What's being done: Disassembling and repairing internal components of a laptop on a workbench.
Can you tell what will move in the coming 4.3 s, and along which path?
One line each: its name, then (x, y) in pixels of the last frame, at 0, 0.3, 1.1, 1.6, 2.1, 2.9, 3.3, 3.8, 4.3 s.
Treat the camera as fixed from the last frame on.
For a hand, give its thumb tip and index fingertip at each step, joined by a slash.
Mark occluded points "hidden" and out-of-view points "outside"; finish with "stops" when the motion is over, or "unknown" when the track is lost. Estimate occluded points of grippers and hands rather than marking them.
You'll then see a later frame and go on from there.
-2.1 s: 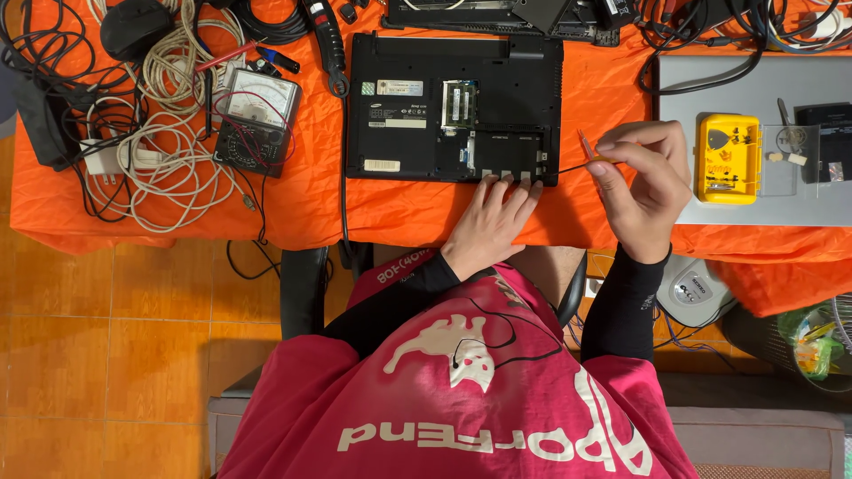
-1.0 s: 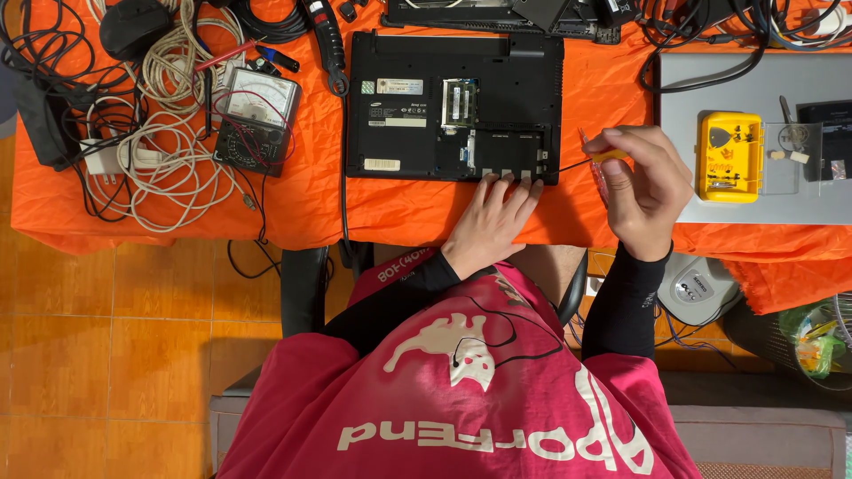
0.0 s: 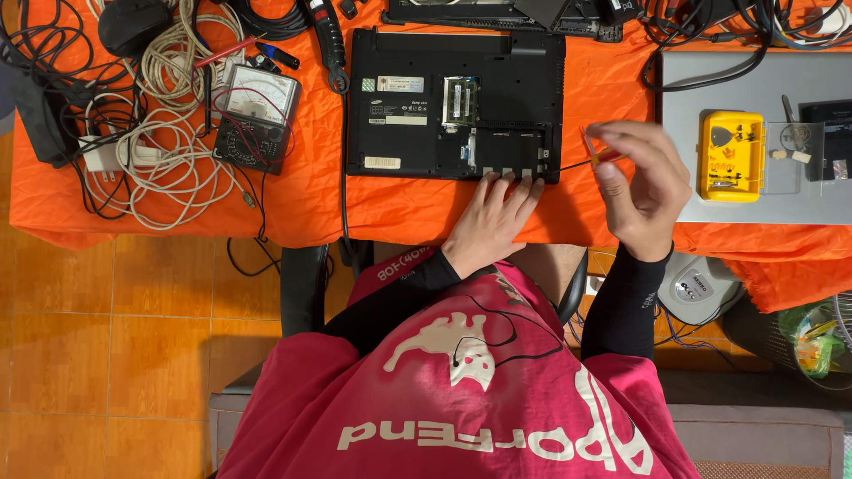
yellow and red screwdriver: (596, 158) (596, 163) (595, 165) (594, 166) (594, 167) (592, 165) (594, 169) (598, 165) (609, 171)
left hand: (523, 242)/(538, 179) (523, 242)/(538, 178) (522, 243)/(537, 180) (523, 243)/(538, 181) (522, 244)/(538, 181) (523, 243)/(537, 181) (524, 244)/(537, 181) (523, 245)/(538, 180) (531, 374)/(492, 337)
right hand: (594, 159)/(605, 137) (587, 164)/(601, 150) (586, 170)/(600, 151) (595, 165)/(599, 146) (595, 166)/(599, 147) (590, 165)/(601, 152) (591, 169)/(601, 156) (605, 167)/(612, 148) (613, 165)/(626, 151)

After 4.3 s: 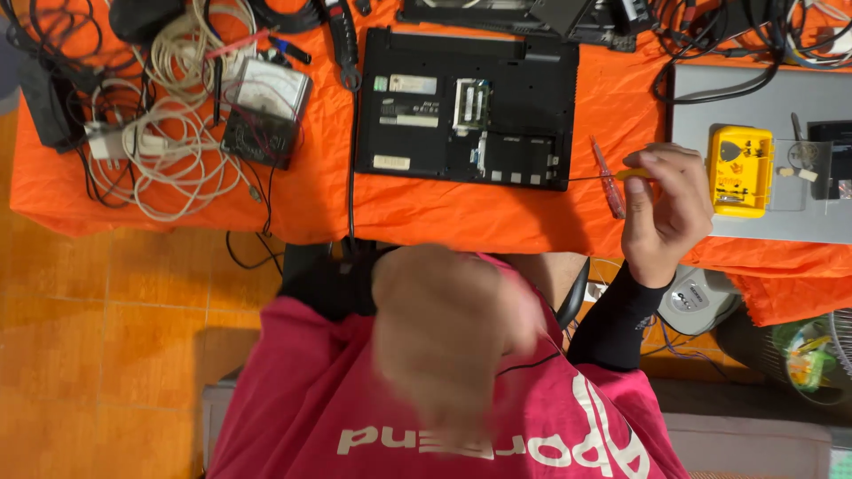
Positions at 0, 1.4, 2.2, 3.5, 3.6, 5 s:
yellow and red screwdriver: (619, 176) (609, 176) (621, 148) (558, 166) (560, 167) (566, 176)
left hand: (539, 377)/(501, 339) (528, 196)/(554, 196) (454, 204)/(457, 194) (511, 248)/(499, 177) (507, 253)/(500, 179) (502, 247)/(507, 184)
right hand: (623, 170)/(638, 156) (606, 188)/(620, 174) (609, 155)/(625, 126) (554, 167)/(557, 149) (547, 175)/(559, 157) (562, 176)/(580, 155)

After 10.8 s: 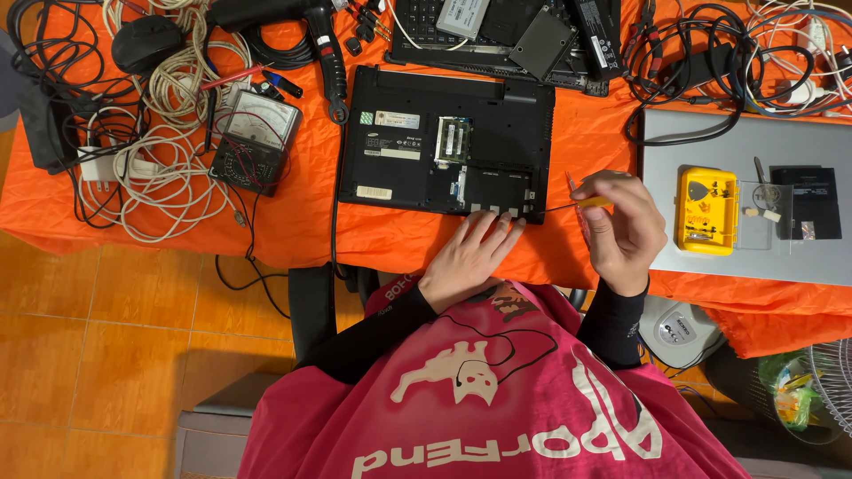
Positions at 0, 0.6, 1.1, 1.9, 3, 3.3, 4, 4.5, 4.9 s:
yellow and red screwdriver: (579, 204) (579, 200) (578, 201) (576, 202) (575, 203) (577, 201) (574, 204) (580, 201) (598, 201)
right hand: (584, 204)/(595, 186) (588, 201)/(597, 183) (583, 202)/(592, 184) (576, 203)/(588, 190) (572, 204)/(586, 192) (585, 201)/(594, 185) (575, 204)/(591, 190) (583, 202)/(599, 186) (600, 201)/(628, 182)

